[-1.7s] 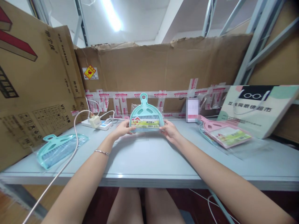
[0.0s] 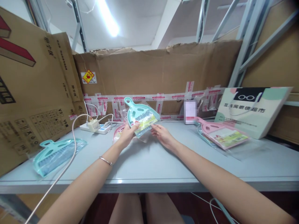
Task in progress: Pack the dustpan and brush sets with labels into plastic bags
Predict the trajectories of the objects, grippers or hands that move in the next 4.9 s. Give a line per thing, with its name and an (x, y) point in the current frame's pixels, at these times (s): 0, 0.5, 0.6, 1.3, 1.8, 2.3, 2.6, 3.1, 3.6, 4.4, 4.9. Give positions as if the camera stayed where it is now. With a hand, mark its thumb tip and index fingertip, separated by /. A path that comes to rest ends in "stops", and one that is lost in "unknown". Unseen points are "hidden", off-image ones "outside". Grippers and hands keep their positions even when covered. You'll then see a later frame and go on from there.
teal dustpan: (140, 115) (143, 127) (145, 129) (145, 127) (144, 139) (139, 134) (125, 118) (130, 127) (126, 131) (120, 138) (120, 138)
teal hand brush: (142, 117) (145, 127) (147, 129) (147, 128) (146, 137) (142, 128) (147, 117) (136, 127) (138, 118) (125, 134) (156, 123)
green-yellow paper label: (145, 123) (151, 129) (153, 127) (155, 125) (172, 130) stops
clear plastic bag: (142, 124) (126, 117) (103, 112) hidden hidden hidden hidden hidden hidden hidden hidden
pink dustpan: (120, 131) (120, 131) (120, 131) (120, 131) (120, 131) (120, 131) (120, 131) (125, 131) (128, 131) (98, 104) (98, 104)
pink hand brush: hidden (124, 132) (124, 132) (124, 132) (124, 132) (124, 132) (124, 132) (127, 132) (128, 132) (100, 107) (101, 107)
green-yellow paper label: (129, 135) (129, 135) (129, 135) (129, 135) (129, 135) (129, 135) (129, 135) (129, 135) (130, 134) (102, 110) (103, 110)
clear plastic bag: hidden hidden (125, 139) (125, 139) (125, 139) (125, 139) (125, 139) (127, 138) (129, 137) (103, 114) (104, 113)
left hand: (141, 124)/(139, 120) (110, 115)/(115, 115) (85, 116)/(91, 113) (134, 116)/(134, 120) (135, 119)/(139, 119) (133, 118)/(131, 116) (126, 117)/(117, 116) (136, 129)/(130, 123) (121, 134)/(116, 132) (81, 112)/(81, 111) (83, 111)/(82, 110)
right hand: (151, 125)/(152, 127) (155, 127)/(155, 125) (156, 127)/(155, 126) (157, 125)/(156, 124) (147, 126)/(148, 123) (145, 122)/(146, 121) (151, 118)/(148, 116) (138, 133)/(133, 127) (144, 124)/(140, 121) (132, 140)/(126, 142) (167, 125)/(160, 124)

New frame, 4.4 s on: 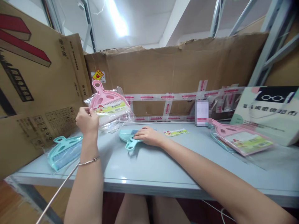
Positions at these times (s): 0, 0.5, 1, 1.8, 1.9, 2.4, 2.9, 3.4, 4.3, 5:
teal hand brush: (134, 133) (167, 123) (176, 133) hidden hidden hidden (186, 131) stops
pink dustpan: (108, 103) (110, 103) (112, 104) (154, 125) (153, 129) (151, 130) (145, 122) (149, 126) (152, 129) (154, 126)
pink hand brush: (110, 105) (111, 105) (113, 106) (155, 127) (155, 131) (153, 132) (148, 124) (150, 128) (155, 130) (158, 127)
green-yellow paper label: (111, 109) (112, 108) (113, 108) (157, 131) (157, 135) (154, 134) (152, 128) (155, 138) (168, 130) (169, 129)
clear plastic bag: (112, 113) (113, 112) (114, 112) (158, 137) (160, 143) (156, 140) (150, 129) (153, 127) hidden (84, 124)
left hand: (91, 110)/(91, 109) (93, 109)/(92, 109) (95, 109)/(94, 109) (141, 119)/(138, 119) (141, 119)/(139, 119) (146, 124)/(143, 123) (133, 114)/(136, 115) (139, 118)/(141, 119) unknown
right hand: (140, 140)/(134, 142) (177, 126)/(169, 124) (188, 136)/(183, 138) (165, 124)/(164, 122) (165, 124)/(164, 123) (168, 120)/(169, 118) (157, 130)/(159, 129) (157, 136)/(161, 132) (164, 128)/(164, 125) (165, 127)/(165, 123)

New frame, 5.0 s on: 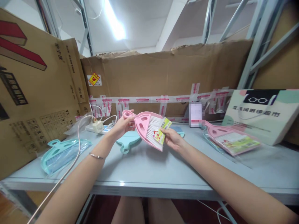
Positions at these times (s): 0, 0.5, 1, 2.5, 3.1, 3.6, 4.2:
teal dustpan: (128, 140) (128, 140) (128, 140) (123, 137) (111, 137) (144, 145) (133, 129)
pink dustpan: (149, 128) (138, 132) (143, 132) (143, 151) (143, 151) (143, 151) (135, 134)
pink hand brush: (150, 129) (140, 132) (145, 127) (170, 116) (172, 117) (172, 118) (175, 114)
green-yellow paper label: (163, 131) (177, 136) (182, 139) stops
left hand: (135, 116)/(135, 114) (129, 116)/(131, 118) (137, 126)/(133, 118) (110, 140)/(116, 143) (119, 155)/(119, 156) (143, 162)/(146, 169) (127, 141)/(129, 140)
right hand: (159, 129)/(159, 125) (175, 120)/(181, 115) (140, 129)/(138, 128) (170, 115)/(167, 112) (171, 115)/(168, 111) (170, 117)/(166, 114) (173, 115)/(170, 111)

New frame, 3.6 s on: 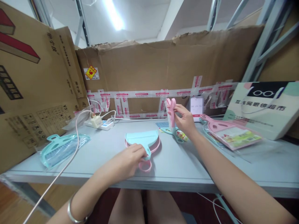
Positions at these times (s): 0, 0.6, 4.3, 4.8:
teal dustpan: (142, 139) (132, 124) (124, 125) (124, 125)
pink dustpan: (149, 152) (134, 129) (129, 131) (129, 131)
green-yellow paper label: (181, 134) (181, 134) (194, 142) (197, 143)
left hand: (140, 157)/(143, 163) (126, 136)/(128, 135) (160, 135)/(163, 136) (160, 132)/(171, 128)
right hand: (169, 111)/(166, 108) (173, 109)/(169, 105) (200, 134)/(199, 135) unknown

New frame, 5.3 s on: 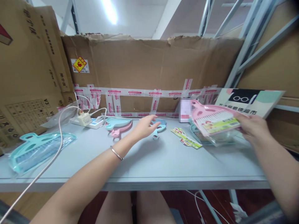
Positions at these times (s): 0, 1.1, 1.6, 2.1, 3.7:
pink dustpan: hidden (147, 114) (145, 115) (143, 114) (147, 120)
pink hand brush: hidden (148, 115) (146, 116) (145, 115) (149, 122)
green-yellow paper label: hidden (157, 123) (156, 125) (184, 136) (184, 136)
clear plastic bag: hidden (152, 118) (150, 117) (151, 118) (65, 108)
left hand: (159, 122)/(159, 119) (138, 115)/(136, 115) (137, 114)/(134, 115) (137, 114)/(134, 116) (52, 99)/(59, 101)

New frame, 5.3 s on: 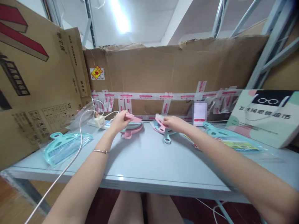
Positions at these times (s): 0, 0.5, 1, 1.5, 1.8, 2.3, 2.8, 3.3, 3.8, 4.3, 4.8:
pink dustpan: (133, 119) (134, 123) (124, 123) stops
pink hand brush: (161, 122) (167, 126) (167, 126) (167, 126) (167, 126) (167, 126) (167, 126) hidden hidden hidden hidden
teal dustpan and brush set: (229, 139) (229, 139) (225, 136) (169, 116) (153, 114) (155, 115) (151, 113) (159, 116) (157, 126) (156, 130) (160, 121)
green-yellow paper label: (238, 146) (238, 146) (225, 138) (173, 123) (157, 119) (162, 123) (198, 135) (198, 135) (198, 135) hidden hidden
clear plastic bag: (245, 150) (245, 150) (233, 143) (174, 126) (158, 122) (158, 121) (157, 119) (161, 119) (158, 128) (152, 132) (152, 118)
left hand: (131, 119)/(128, 119) (126, 130)/(132, 119) (121, 118)/(125, 106) (151, 109)/(151, 114) (142, 109)/(143, 112) (142, 108)/(142, 108) (138, 108)/(139, 109) (142, 109)/(146, 115) unknown
right hand: (166, 125)/(166, 129) (194, 119)/(190, 112) (235, 137)/(248, 141) unknown

